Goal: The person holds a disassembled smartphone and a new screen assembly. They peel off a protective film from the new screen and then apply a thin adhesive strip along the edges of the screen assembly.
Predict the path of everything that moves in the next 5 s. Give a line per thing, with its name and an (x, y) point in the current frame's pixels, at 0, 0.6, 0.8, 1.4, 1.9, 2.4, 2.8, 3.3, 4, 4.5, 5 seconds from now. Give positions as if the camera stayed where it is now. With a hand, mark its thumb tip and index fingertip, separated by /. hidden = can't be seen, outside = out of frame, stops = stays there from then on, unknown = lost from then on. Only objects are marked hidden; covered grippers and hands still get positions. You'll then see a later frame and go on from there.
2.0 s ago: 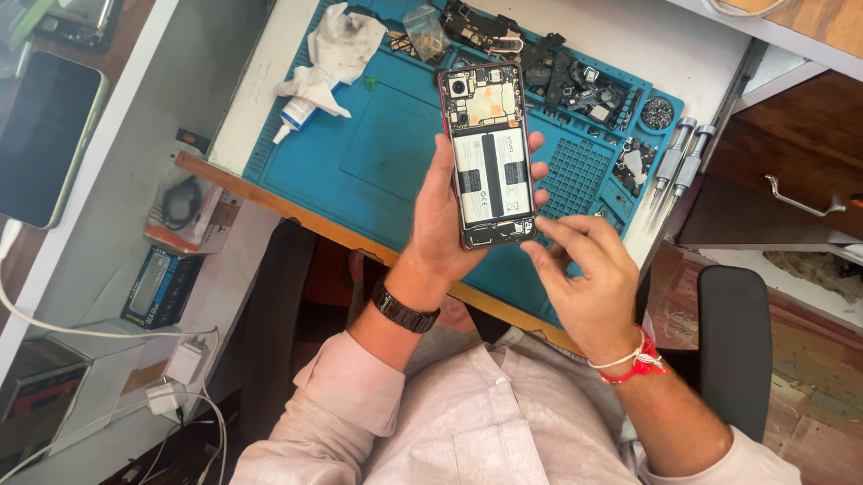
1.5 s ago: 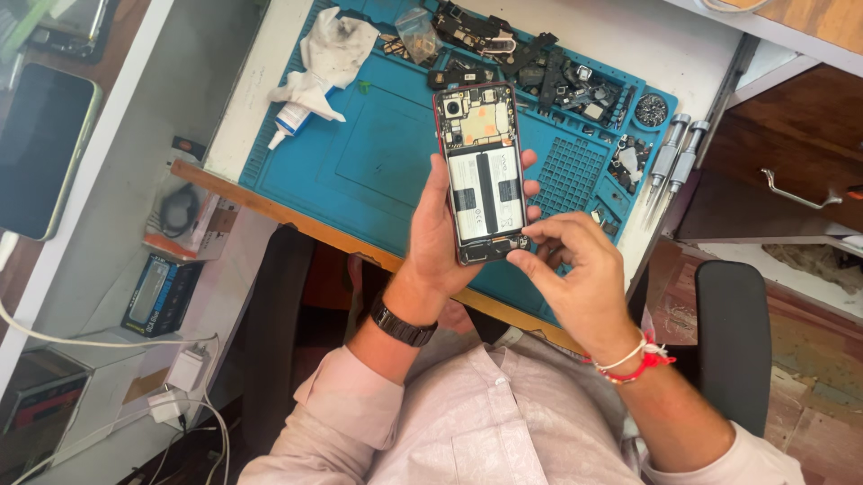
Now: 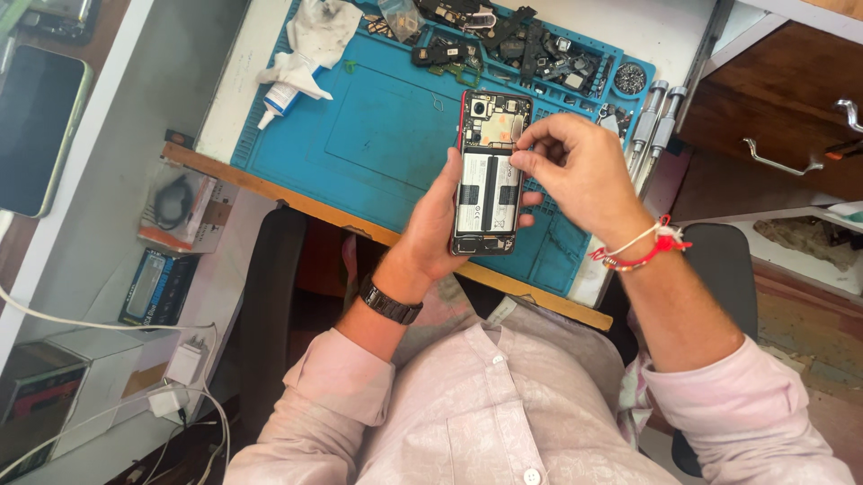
red disassembled smartphone frame: (489, 172) (479, 163) (479, 164) (484, 164) (482, 167) (474, 166) (470, 159) (462, 157) (457, 158) stops
small black speaker module: (481, 244) (473, 234) (471, 235) (473, 236) (486, 202) (492, 193) (489, 187) (483, 185) stops
left hand: (450, 145)/(517, 149) (436, 142)/(498, 136) (436, 140)/(500, 135) (443, 141)/(504, 138) (442, 139)/(504, 138) (436, 137)/(497, 132) (427, 138)/(490, 131) (413, 140)/(478, 125) (409, 143)/(474, 125) (404, 142)/(467, 118) (409, 138)/(466, 113)
right hand: (516, 160)/(523, 147) (482, 249)/(488, 222) (483, 253)/(487, 225) (485, 249)/(491, 228) (500, 205)/(501, 193) (508, 235)/(509, 225) (503, 226)/(508, 218) (497, 215)/(505, 212) (498, 214)/(505, 214) (511, 207)/(509, 189) (506, 204)/(510, 177)

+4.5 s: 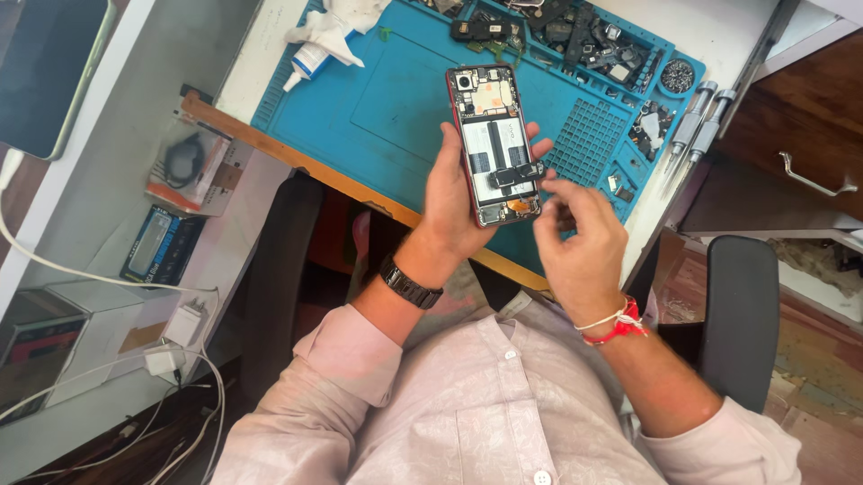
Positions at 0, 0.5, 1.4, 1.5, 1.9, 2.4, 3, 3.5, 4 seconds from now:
red disassembled smartphone frame: (494, 144) (495, 142) (506, 138) (507, 138) (509, 137) (508, 139) (519, 141) (515, 141) (557, 117)
small black speaker module: (516, 174) (518, 174) (544, 167) (547, 166) (550, 167) (550, 167) (550, 172) (551, 172) (593, 145)
left hand: (442, 124)/(511, 106) (448, 121)/(511, 101) (483, 135)/(514, 108) (486, 135)/(516, 109) (488, 138)/(515, 108) (492, 140)/(508, 106) (508, 154)/(505, 113) (497, 147)/(495, 113) (432, 124)/(490, 97)
right hand: (548, 205)/(549, 185) (543, 201)/(551, 173) (519, 230)/(560, 162) (521, 228)/(562, 167) (528, 228)/(565, 171) (526, 227)/(561, 175) (530, 231)/(559, 160) (528, 234)/(559, 164) (563, 205)/(584, 150)

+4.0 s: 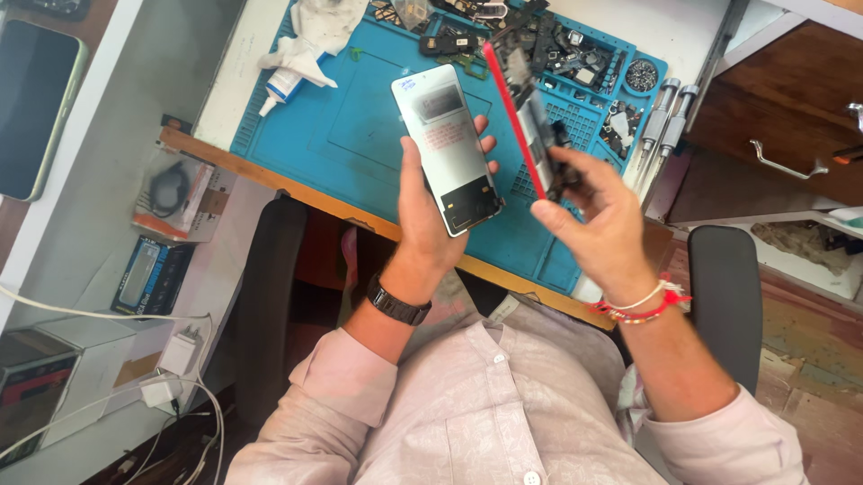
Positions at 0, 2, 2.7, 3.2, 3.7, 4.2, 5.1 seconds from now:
red disassembled smartphone frame: (523, 121) (666, 67) (559, 131) (507, 150) (493, 151) (483, 147) (492, 144)
white-backed screen assembly: (446, 148) (490, 8) (492, 251) (374, 203) (376, 197) (373, 170) (431, 161)
clear protective film with red text: (444, 135) hidden (492, 232) (366, 186) (368, 180) (366, 154) (427, 145)
left hand: (402, 136)/(458, 106) outside (456, 214)/(524, 223) (327, 188)/(377, 151) (327, 184)/(379, 145) (325, 154)/(388, 122) (387, 138)/(456, 111)
right hand: (535, 206)/(552, 151) (725, 151)/(654, 117) (645, 142)/(571, 135) (561, 172)/(547, 159) (544, 182)/(554, 156) (502, 222)/(534, 135) (505, 219)/(532, 127)

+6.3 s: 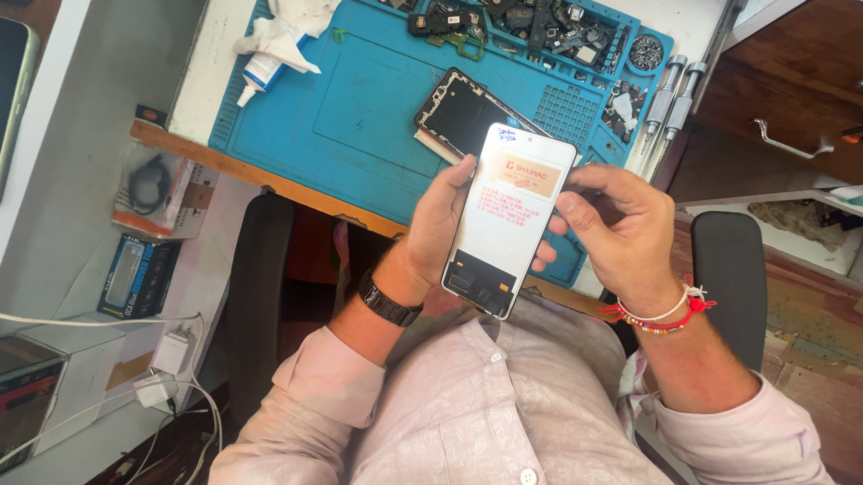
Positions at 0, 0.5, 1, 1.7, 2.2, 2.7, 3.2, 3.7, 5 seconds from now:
white-backed screen assembly: (508, 220) (509, 221) (510, 208) (506, 208) (511, 208) (504, 213) (508, 217) (500, 187) (498, 182)
clear protective film with red text: (514, 203) (514, 205) (514, 189) (512, 188) (525, 188) (528, 185) (531, 184) (536, 157) (586, 171)
left hand: (471, 153)/(554, 175) (479, 158)/(552, 182) (472, 144)/(554, 167) (458, 137)/(548, 160) (493, 153)/(560, 175) (486, 145)/(553, 174) (498, 147)/(559, 189) (468, 130)/(543, 143) (460, 127)/(543, 138)
right hand: (566, 202)/(566, 187) (562, 202)/(566, 185) (563, 179)/(560, 168) (560, 179)/(558, 166) (572, 157)/(574, 124) (539, 157)/(520, 150) (539, 157)/(531, 140) (571, 166)/(563, 153) (636, 152)/(632, 154)

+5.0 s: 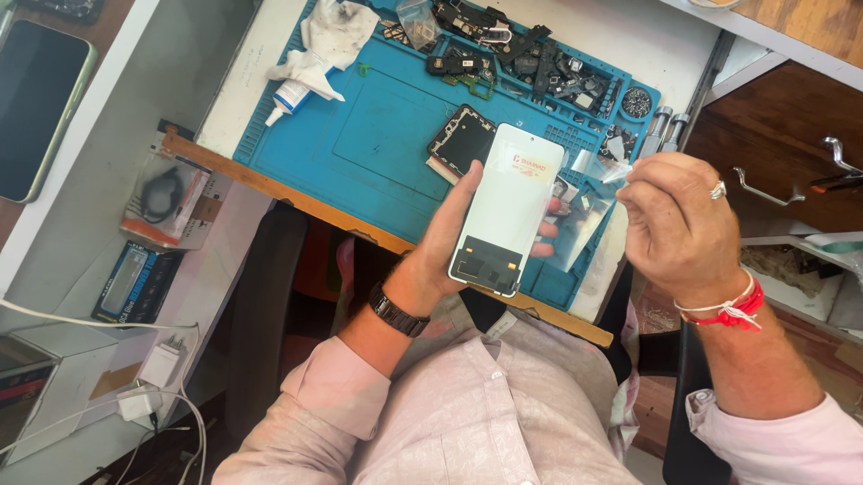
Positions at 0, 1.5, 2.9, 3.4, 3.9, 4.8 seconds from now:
white-backed screen assembly: (506, 210) (505, 209) (510, 216) (507, 214) (505, 214) (517, 232)
clear protective film with red text: (587, 205) (555, 106) hidden hidden hidden hidden
roll of thin adhesive tape: (715, 3) (715, 3) (715, 3) (715, 3) outside (607, 190)
left hand: (474, 158)/(548, 173) (471, 160)/(543, 173) (480, 159)/(556, 179) (477, 158)/(555, 177) (473, 172)/(540, 173) (543, 238)/(527, 193)
right hand: (631, 190)/(628, 192) (625, 110)/(622, 103) unknown

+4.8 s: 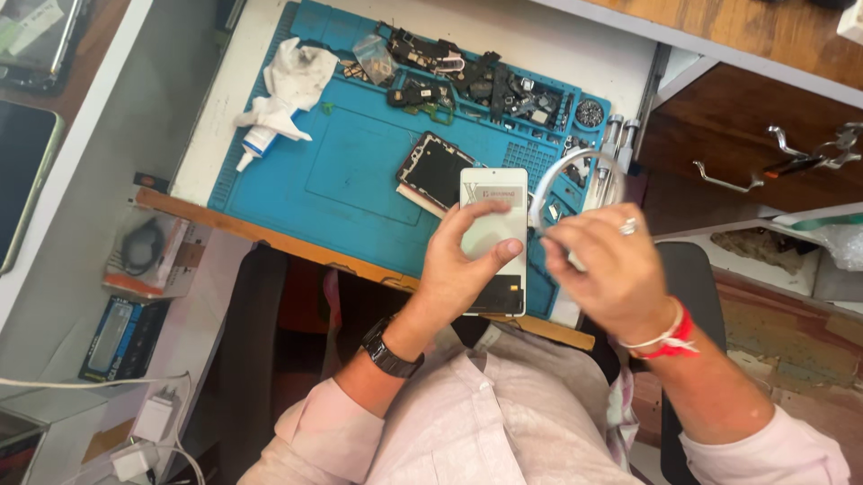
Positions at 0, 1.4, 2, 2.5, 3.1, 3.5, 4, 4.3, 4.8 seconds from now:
white-backed screen assembly: (494, 241) (503, 250) (512, 255) (505, 250) (505, 278) stops
roll of thin adhesive tape: (577, 193) (546, 219) (561, 258) (553, 264) (539, 231) (535, 233) (528, 230) stops
left hand: (518, 244)/(498, 205) (517, 249)/(512, 239) (532, 267)/(527, 250) (526, 258)/(522, 234) (514, 239)/(488, 208) (513, 239)/(497, 214) (515, 241)/(502, 217) stops
right hand: (550, 238)/(555, 232) (535, 262)/(535, 242) (560, 245)/(548, 236) (549, 255)/(547, 244) (549, 234)/(552, 222) (540, 238)/(546, 222) stops

